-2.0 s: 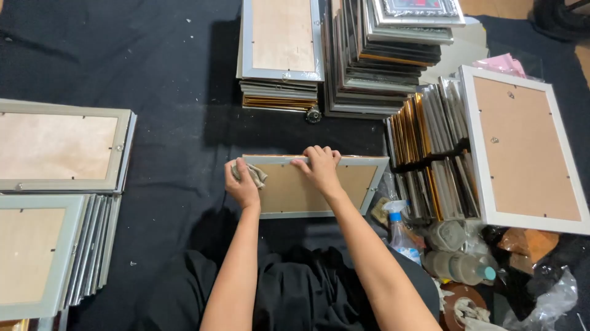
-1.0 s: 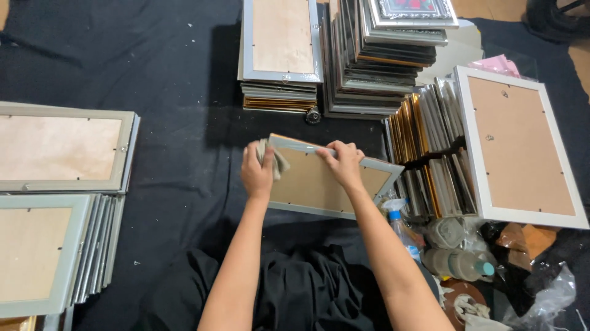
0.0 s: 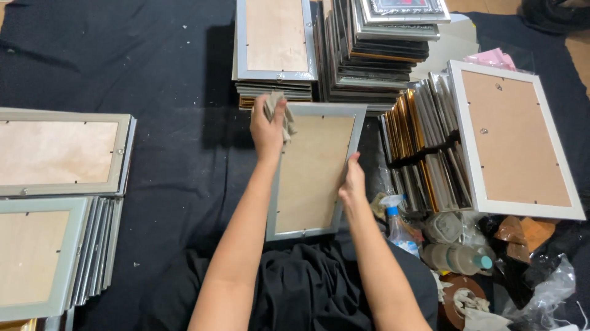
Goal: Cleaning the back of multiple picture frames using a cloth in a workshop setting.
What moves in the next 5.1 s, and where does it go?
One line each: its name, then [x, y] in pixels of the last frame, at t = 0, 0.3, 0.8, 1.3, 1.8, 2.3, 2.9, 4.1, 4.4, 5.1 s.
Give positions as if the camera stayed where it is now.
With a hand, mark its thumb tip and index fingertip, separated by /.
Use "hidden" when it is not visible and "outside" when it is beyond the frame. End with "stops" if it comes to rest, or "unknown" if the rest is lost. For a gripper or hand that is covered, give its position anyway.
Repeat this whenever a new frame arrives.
gold-edged picture frame with gray back border: [313, 170] [306, 180] [309, 182] [321, 166] [321, 174] [308, 176] [299, 174] [298, 179] [294, 181] [289, 181]
crumpled beige cleaning cloth: [281, 115] [270, 139] [274, 142] [286, 166] [312, 132] [285, 161] [281, 151] [334, 154] [373, 159] [358, 157]
left hand: [285, 98]/[272, 96] [265, 126]/[258, 127] [270, 137]/[263, 135] [286, 154]/[282, 155] [319, 126]/[307, 120] [292, 161]/[278, 155] [289, 149]/[276, 140] [334, 154]/[328, 149] [369, 152]/[369, 152] [364, 162]/[365, 139]
right hand: [359, 151]/[346, 157] [350, 160]/[337, 166] [352, 162]/[338, 167] [367, 161]/[351, 163] [360, 176]/[343, 176] [344, 190]/[327, 186] [373, 159]/[362, 158] [377, 164]/[366, 159] [376, 166]/[365, 161] [370, 164]/[354, 160]

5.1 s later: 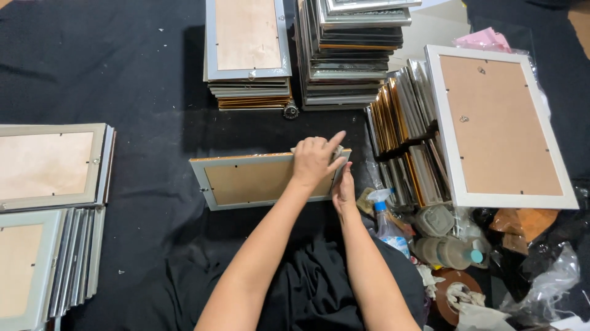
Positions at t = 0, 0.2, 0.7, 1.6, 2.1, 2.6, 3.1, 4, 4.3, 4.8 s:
gold-edged picture frame with gray back border: [270, 181] [271, 180] [272, 180] [270, 180] [273, 178] [268, 166] [282, 185] [288, 188] stops
crumpled beige cleaning cloth: [336, 154] [323, 158] [256, 162] [207, 159] [210, 185] [228, 126] [301, 131] [283, 130] [261, 126] [296, 130]
left hand: [343, 158]/[341, 134] [326, 152]/[324, 149] [266, 148]/[256, 148] [200, 150]/[190, 143] [203, 174]/[198, 176] [240, 113]/[215, 119] [313, 122]/[295, 115] [287, 119]/[280, 115] [267, 119]/[256, 111] [306, 123]/[304, 118]
right hand: [352, 160]/[337, 155] [352, 161]/[338, 158] [351, 160]/[337, 157] [351, 159]/[338, 157] [351, 161]/[339, 157] [354, 164]/[367, 156] [323, 150]/[313, 152] [335, 153]/[320, 162] stops

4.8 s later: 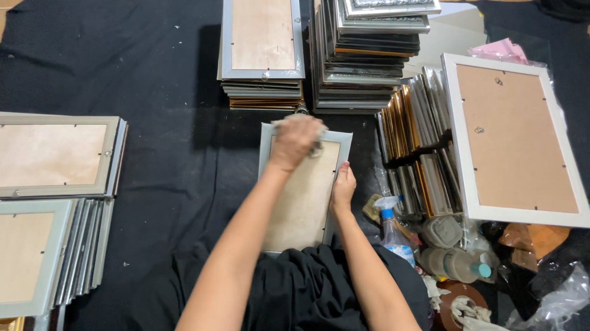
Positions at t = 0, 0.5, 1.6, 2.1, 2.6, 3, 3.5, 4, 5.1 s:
gold-edged picture frame with gray back border: [301, 191] [305, 191] [277, 179] [281, 186] [271, 194] [281, 184] stops
crumpled beige cleaning cloth: [309, 134] [269, 206] [278, 154] [356, 158] [339, 151] [268, 162] [334, 157] [223, 151] [299, 170]
left hand: [319, 128]/[318, 123] [269, 199]/[261, 196] [290, 156]/[270, 149] [365, 166]/[355, 153] [332, 149]/[329, 142] [265, 159]/[266, 150] [341, 161]/[350, 150] [224, 155]/[227, 140] [294, 165]/[295, 154]
right hand: [346, 160]/[333, 165] [355, 165]/[341, 168] [346, 197]/[342, 200] [367, 165]/[353, 162] [354, 165]/[341, 163] [360, 165]/[348, 162] [363, 167]/[351, 164] stops

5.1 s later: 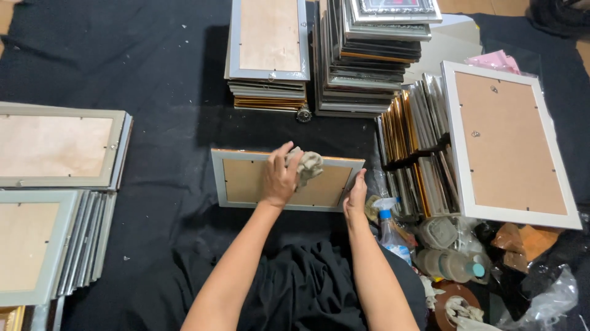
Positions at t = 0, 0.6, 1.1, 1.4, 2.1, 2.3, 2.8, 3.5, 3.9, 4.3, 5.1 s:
crumpled beige cleaning cloth: [306, 165] [289, 162] [297, 161] [337, 155] [280, 165] [300, 166] [345, 169] [306, 165] [286, 162] [259, 160] hidden
left hand: [301, 161]/[302, 151] [290, 173]/[283, 145] [296, 177]/[291, 165] [296, 177]/[285, 166] [226, 166]/[216, 166] [228, 169]/[225, 172] [229, 164]/[223, 173] [231, 161]/[225, 168] [230, 161]/[224, 168] [231, 159]/[224, 166] [255, 169]/[222, 160]
right hand: [364, 167]/[355, 164] [290, 184]/[289, 161] [308, 158]/[309, 155] [336, 159]/[335, 152] [281, 165]/[288, 163] [244, 160]/[254, 167] [340, 160]/[344, 161] [341, 179]/[344, 178] [243, 171]/[240, 176] [260, 158]/[264, 164] [261, 155]/[269, 171]

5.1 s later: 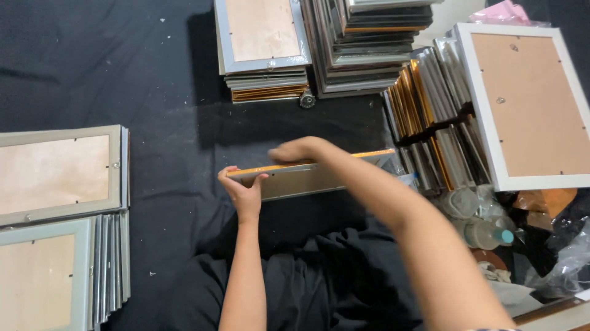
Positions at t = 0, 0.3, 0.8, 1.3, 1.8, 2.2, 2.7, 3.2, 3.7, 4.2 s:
crumpled beige cleaning cloth: hidden hidden hidden hidden [254, 150] [275, 155] hidden hidden hidden [362, 147]
right hand: [273, 156]/[283, 170] [320, 160]/[324, 165] [231, 161]/[235, 170] [312, 156]/[323, 158] [261, 146]/[248, 143] [269, 154]/[274, 159] [368, 158]/[369, 159] [245, 170]/[256, 174] [311, 164]/[310, 167] [363, 141]/[372, 148]

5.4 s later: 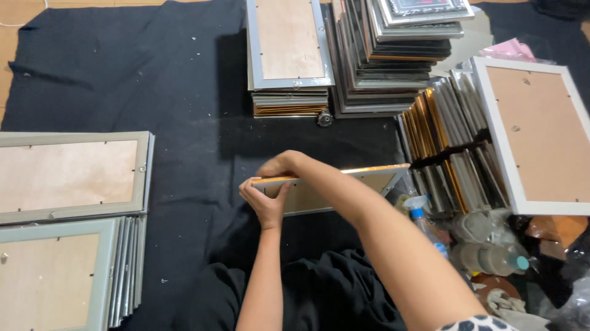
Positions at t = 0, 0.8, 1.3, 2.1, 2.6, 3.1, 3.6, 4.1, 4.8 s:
gold-edged picture frame with gray back border: [324, 190] [326, 189] [332, 195] [334, 195] [334, 198] [343, 182] [334, 185] [325, 186] [326, 184]
crumpled beige cleaning cloth: hidden hidden hidden [301, 169] [397, 195] [409, 148] [345, 128] [380, 124] hidden
left hand: [296, 182]/[259, 179] [296, 181]/[261, 180] [298, 184]/[262, 182] [301, 188]/[262, 184] [295, 187]/[263, 186] [266, 193]/[259, 203] [287, 150]/[285, 149] [295, 145]/[285, 153] [299, 140]/[286, 152]
right hand: [270, 177]/[272, 181] [259, 177]/[269, 186] [328, 167]/[336, 166] [302, 184]/[307, 178] [387, 197]/[389, 185] [394, 145]/[395, 136] [325, 139]/[326, 127] [349, 117]/[351, 119] [368, 124]/[355, 126]

